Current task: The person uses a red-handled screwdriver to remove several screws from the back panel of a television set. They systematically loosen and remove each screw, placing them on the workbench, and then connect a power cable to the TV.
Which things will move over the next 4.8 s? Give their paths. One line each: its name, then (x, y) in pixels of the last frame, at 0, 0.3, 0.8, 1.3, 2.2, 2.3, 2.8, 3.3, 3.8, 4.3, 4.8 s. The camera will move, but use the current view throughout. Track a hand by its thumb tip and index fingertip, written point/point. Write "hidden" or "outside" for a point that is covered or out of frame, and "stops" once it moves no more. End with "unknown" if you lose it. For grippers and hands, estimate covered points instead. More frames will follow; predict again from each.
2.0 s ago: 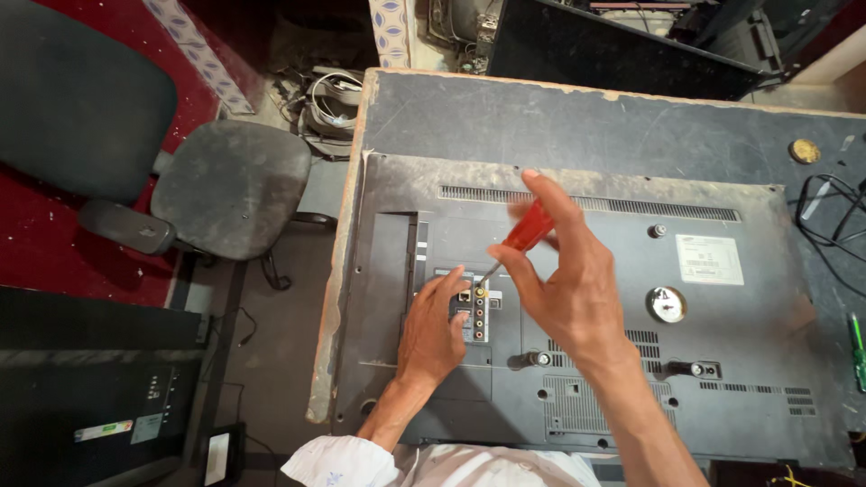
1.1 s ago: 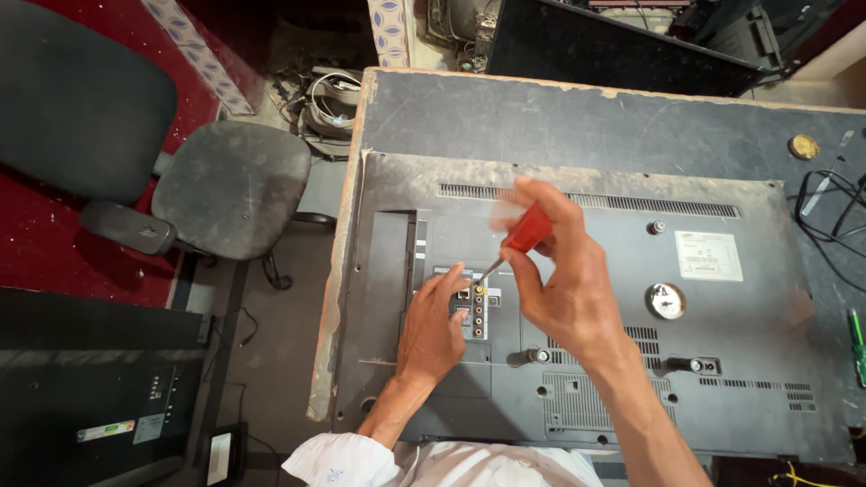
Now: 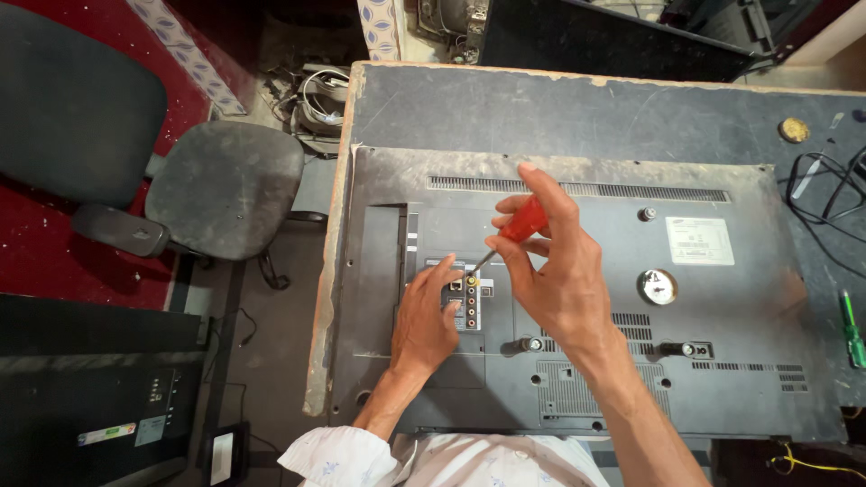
red-handled screwdriver: (514, 231) (558, 228) (565, 308) (714, 380) outside outside outside outside outside outside outside
small dark screw: hidden hidden hidden hidden hidden hidden hidden (643, 412) (644, 402) (600, 405) (605, 402)
left hand: (454, 306)/(449, 255) (455, 300)/(449, 253) (459, 301)/(465, 288) (511, 330)/(516, 315) (600, 279)/(612, 262) (594, 272)/(604, 255) (602, 376)/(596, 355) (629, 409)/(627, 402) (638, 401)/(641, 396) (593, 403)/(597, 401) (602, 408)/(601, 397)
right hand: (492, 239)/(527, 169) (532, 230)/(602, 167) (527, 315)/(617, 273) (645, 386)/(821, 368) outside outside outside outside outside outside (816, 463)/outside

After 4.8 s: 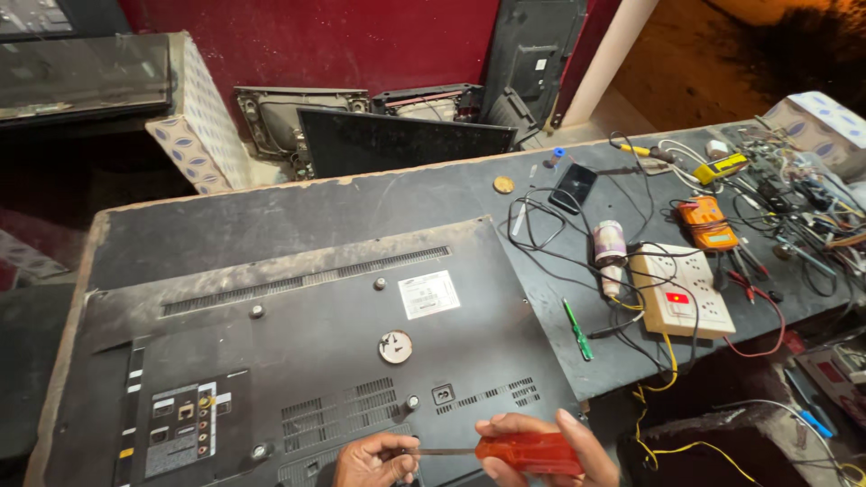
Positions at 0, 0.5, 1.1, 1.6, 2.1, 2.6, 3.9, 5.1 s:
red-handled screwdriver: (514, 452) (522, 421) (483, 410) (473, 411) (441, 406) (434, 405) (433, 400) (425, 401)
small dark screw: (415, 450) (421, 421) (409, 422) (407, 425) (404, 428) hidden (404, 426) hidden
left hand: (411, 458)/(414, 446) (408, 450)/(396, 391) (419, 442)/(395, 369) (419, 439)/(393, 370) (400, 416)/(407, 388) (434, 416)/(434, 400) (362, 388)/(366, 368) (429, 416)/(427, 401)
right hand: (495, 456)/(552, 410) (505, 426)/(570, 391) (469, 410)/(509, 369) (456, 414)/(492, 372) (429, 414)/(445, 359) (427, 407)/(433, 354) (429, 404)/(426, 355) (419, 412)/(424, 359)

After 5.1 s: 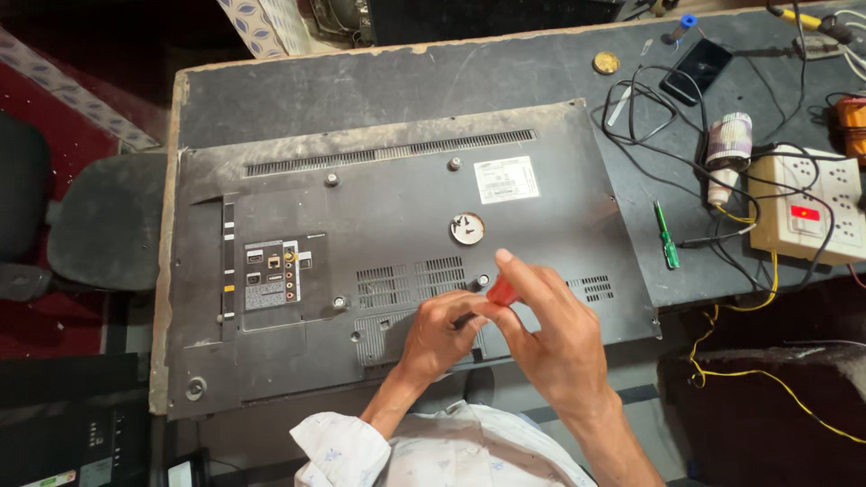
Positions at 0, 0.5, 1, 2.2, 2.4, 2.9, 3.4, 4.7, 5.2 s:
red-handled screwdriver: (499, 294) (502, 296) (504, 294) (496, 296) (496, 295) (488, 304) (457, 350) (249, 416) (223, 400)
left hand: (491, 316)/(491, 302) (490, 319)/(493, 305) (485, 319)/(492, 301) (435, 302)/(446, 278) (460, 310)/(476, 288) (482, 318)/(484, 308) (462, 333)/(469, 330) (327, 374)/(336, 365) (277, 378)/(289, 374)
right hand: (488, 305)/(505, 250) (485, 297)/(505, 251) (496, 303)/(499, 252) (477, 301)/(494, 250) (486, 301)/(487, 253) (481, 316)/(485, 265) (667, 142)/(684, 110) unknown

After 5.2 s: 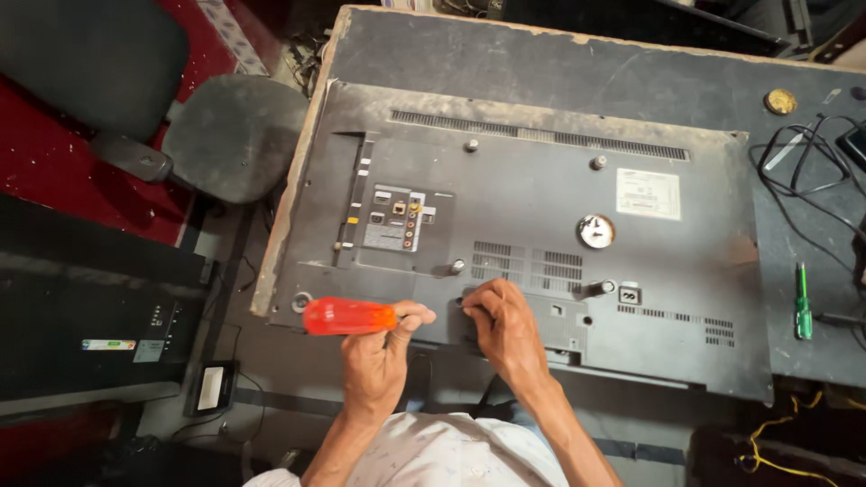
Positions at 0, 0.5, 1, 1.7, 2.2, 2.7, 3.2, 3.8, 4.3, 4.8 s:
red-handled screwdriver: (363, 318) (388, 300) (485, 364) (622, 393) (606, 376) (604, 373) (601, 343) (557, 320) (536, 305) (509, 289)
small dark screw: hidden hidden hidden hidden (467, 311) (465, 312) (470, 321) (448, 305) stops
left hand: (414, 313)/(421, 312) (421, 317)/(427, 314) (444, 349)/(454, 337) (452, 297)/(449, 292) (463, 311)/(466, 300) (461, 312)/(463, 303) (466, 326)/(468, 313) (465, 321)/(457, 275) (466, 322)/(458, 272) (465, 310)/(462, 282)
right hand: (473, 307)/(471, 302) (463, 313)/(462, 305) (459, 376)/(513, 311) (574, 370)/(724, 395) (574, 358)/(711, 396) (572, 354)/(711, 384) (567, 335)/(692, 327) (532, 318)/(618, 301) (516, 305)/(579, 280) (502, 300)/(541, 255)

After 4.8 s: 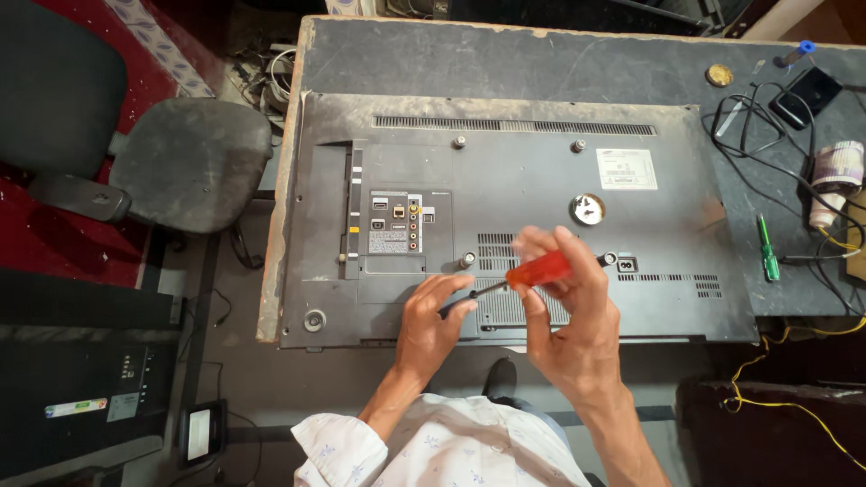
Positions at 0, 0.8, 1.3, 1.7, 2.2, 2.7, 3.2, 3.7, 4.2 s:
left hand: (474, 305)/(468, 278) (484, 302)/(486, 289) (485, 301)/(485, 287) (484, 301)/(484, 288) (482, 301)/(485, 288) (481, 301)/(484, 288) (478, 307)/(487, 276) (463, 311)/(485, 259) (445, 306)/(462, 245)
right hand: (519, 287)/(558, 237) (507, 291)/(527, 234) (507, 282)/(528, 223) (498, 284)/(529, 223) (500, 280)/(527, 225) (494, 281)/(521, 226) (498, 283)/(524, 226) (498, 283)/(525, 225) (492, 281)/(522, 216)

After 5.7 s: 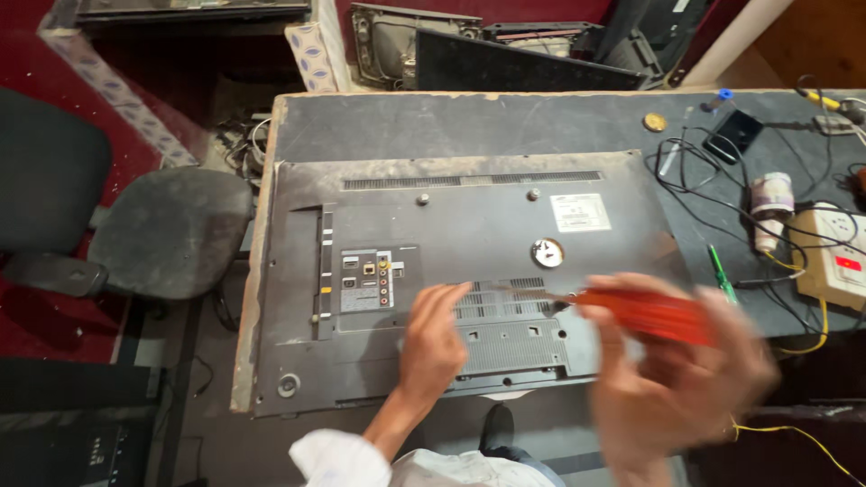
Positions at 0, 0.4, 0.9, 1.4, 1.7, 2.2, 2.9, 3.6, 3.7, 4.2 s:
red-handled screwdriver: (625, 310) (787, 395) (800, 403) (746, 397) (682, 384) (600, 370) (408, 376) (302, 381) (272, 383) (215, 371)
small dark screw: hidden hidden hidden hidden (488, 321) (440, 334) (342, 370) (306, 380) (295, 380) hidden
left hand: (450, 319)/(467, 286) (549, 250)/(554, 253) (541, 247)/(543, 245) (488, 302)/(497, 302) (475, 312)/(484, 315) (426, 327)/(436, 328) (324, 368)/(337, 366) (288, 385)/(297, 381) (276, 387)/(288, 379) (280, 410)/(274, 376)
right hand: (593, 312)/(684, 293) (753, 389)/outside (770, 404)/outside (713, 377)/(757, 378) (668, 368)/(698, 365) (578, 358)/(606, 350) (402, 378)/(441, 351) (304, 389)/(317, 346) (279, 394)/(280, 352) (225, 382)/(192, 339)

